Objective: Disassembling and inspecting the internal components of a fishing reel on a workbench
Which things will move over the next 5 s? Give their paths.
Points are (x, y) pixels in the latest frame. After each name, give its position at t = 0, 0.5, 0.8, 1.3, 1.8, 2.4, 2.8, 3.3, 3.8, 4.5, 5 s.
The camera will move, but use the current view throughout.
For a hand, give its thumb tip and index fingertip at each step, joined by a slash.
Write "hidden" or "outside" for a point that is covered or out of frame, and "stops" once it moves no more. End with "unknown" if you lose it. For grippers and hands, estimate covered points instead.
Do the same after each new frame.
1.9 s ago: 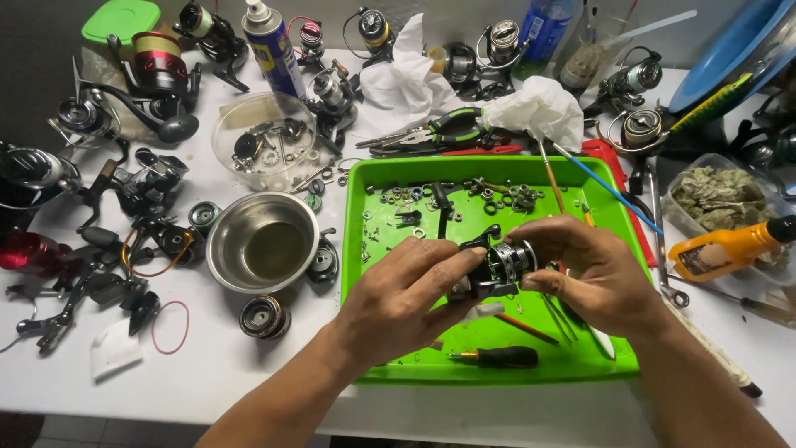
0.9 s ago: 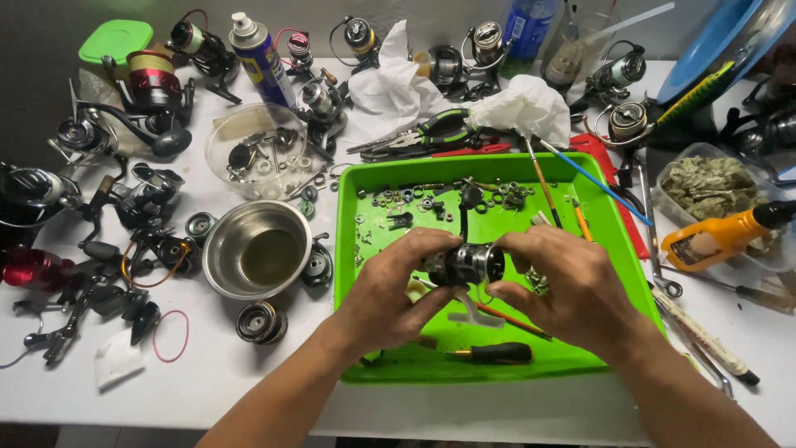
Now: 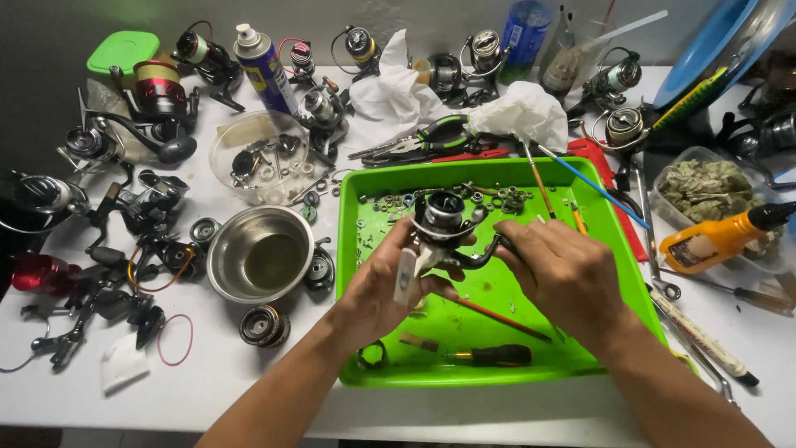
black and silver spinning reel: (443, 229) (458, 210) (426, 221) (414, 211) (405, 210) (414, 215) (419, 215) (420, 218) (424, 221) stops
left hand: (392, 262)/(446, 212) (429, 272)/(422, 215) (396, 250)/(406, 292) (407, 258)/(394, 288) (403, 253)/(393, 285) (399, 250)/(406, 293) (407, 256)/(411, 298) (407, 258)/(411, 302) (414, 268)/(406, 298) (411, 268)/(407, 298) (408, 268)/(398, 297)
right hand: (495, 247)/(494, 226) (512, 231)/(511, 215) (478, 250)/(481, 228) (478, 243)/(486, 227) (470, 296)/(485, 287) (478, 275)/(472, 273) (487, 286)/(478, 282) (481, 283)/(484, 279) (505, 261)/(500, 248) (485, 286)/(491, 279) (502, 258)/(510, 257)

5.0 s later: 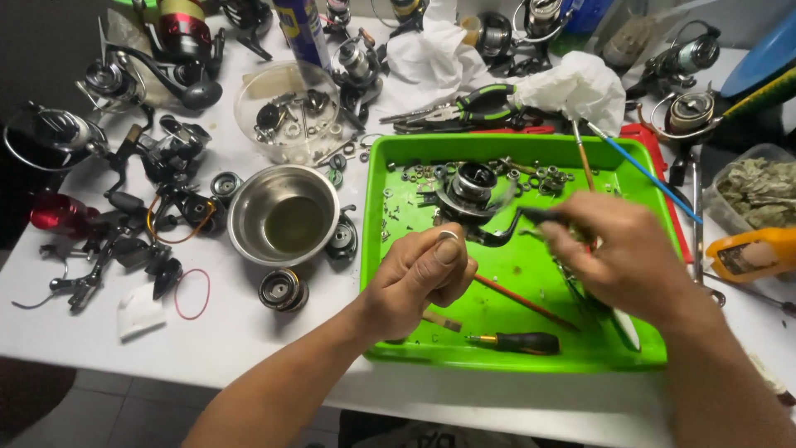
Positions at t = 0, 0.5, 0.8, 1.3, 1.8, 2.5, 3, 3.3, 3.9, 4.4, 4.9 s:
black and silver spinning reel: (470, 195) (468, 193) (473, 194) (470, 190) (471, 200) (472, 198) (470, 198) (462, 183) (461, 189) (517, 241) (527, 242)
left hand: (455, 246)/(436, 276) (455, 250)/(441, 280) (454, 249)/(437, 278) (456, 246)/(440, 276) (457, 252)/(441, 280) (459, 255)/(444, 284) (458, 256)/(441, 287) (451, 244)/(438, 278) (452, 247)/(438, 281) (510, 330)/(456, 324) (523, 347)/(492, 325)
right hand: (545, 244)/(552, 244) (539, 282)/(540, 281) (538, 291)/(548, 291) (525, 281)/(540, 280) (545, 254)/(549, 251) (529, 303)/(541, 303) (530, 289)/(528, 283) (542, 365)/(550, 373) (599, 297)/(598, 310) (585, 299)/(568, 185) (523, 281)/(505, 237)

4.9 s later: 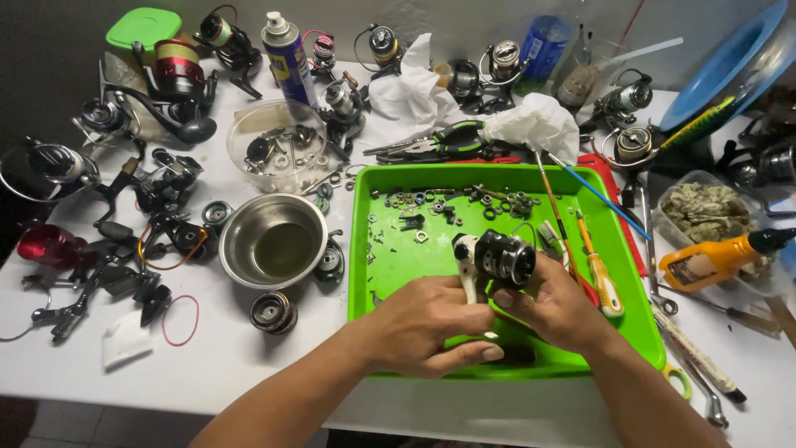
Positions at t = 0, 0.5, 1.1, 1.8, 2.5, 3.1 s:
black and silver spinning reel: (496, 259) (508, 182) (511, 88) (527, 53) (413, 52) (468, 75)
white paper tissue: (408, 98) (408, 98) (413, 70) (369, 23) (354, 148) (437, 186)
left hand: (496, 353)/(469, 336) (485, 289)/(479, 235) (426, 97)/(453, 86) outside (420, 92)/(395, 71) (414, 75)/(432, 74)
right hand: (495, 295)/(479, 257) (485, 204)/(486, 165) (486, 99)/(507, 82) (501, 63)/(528, 50) (401, 60)/(410, 50) (448, 103)/(467, 102)

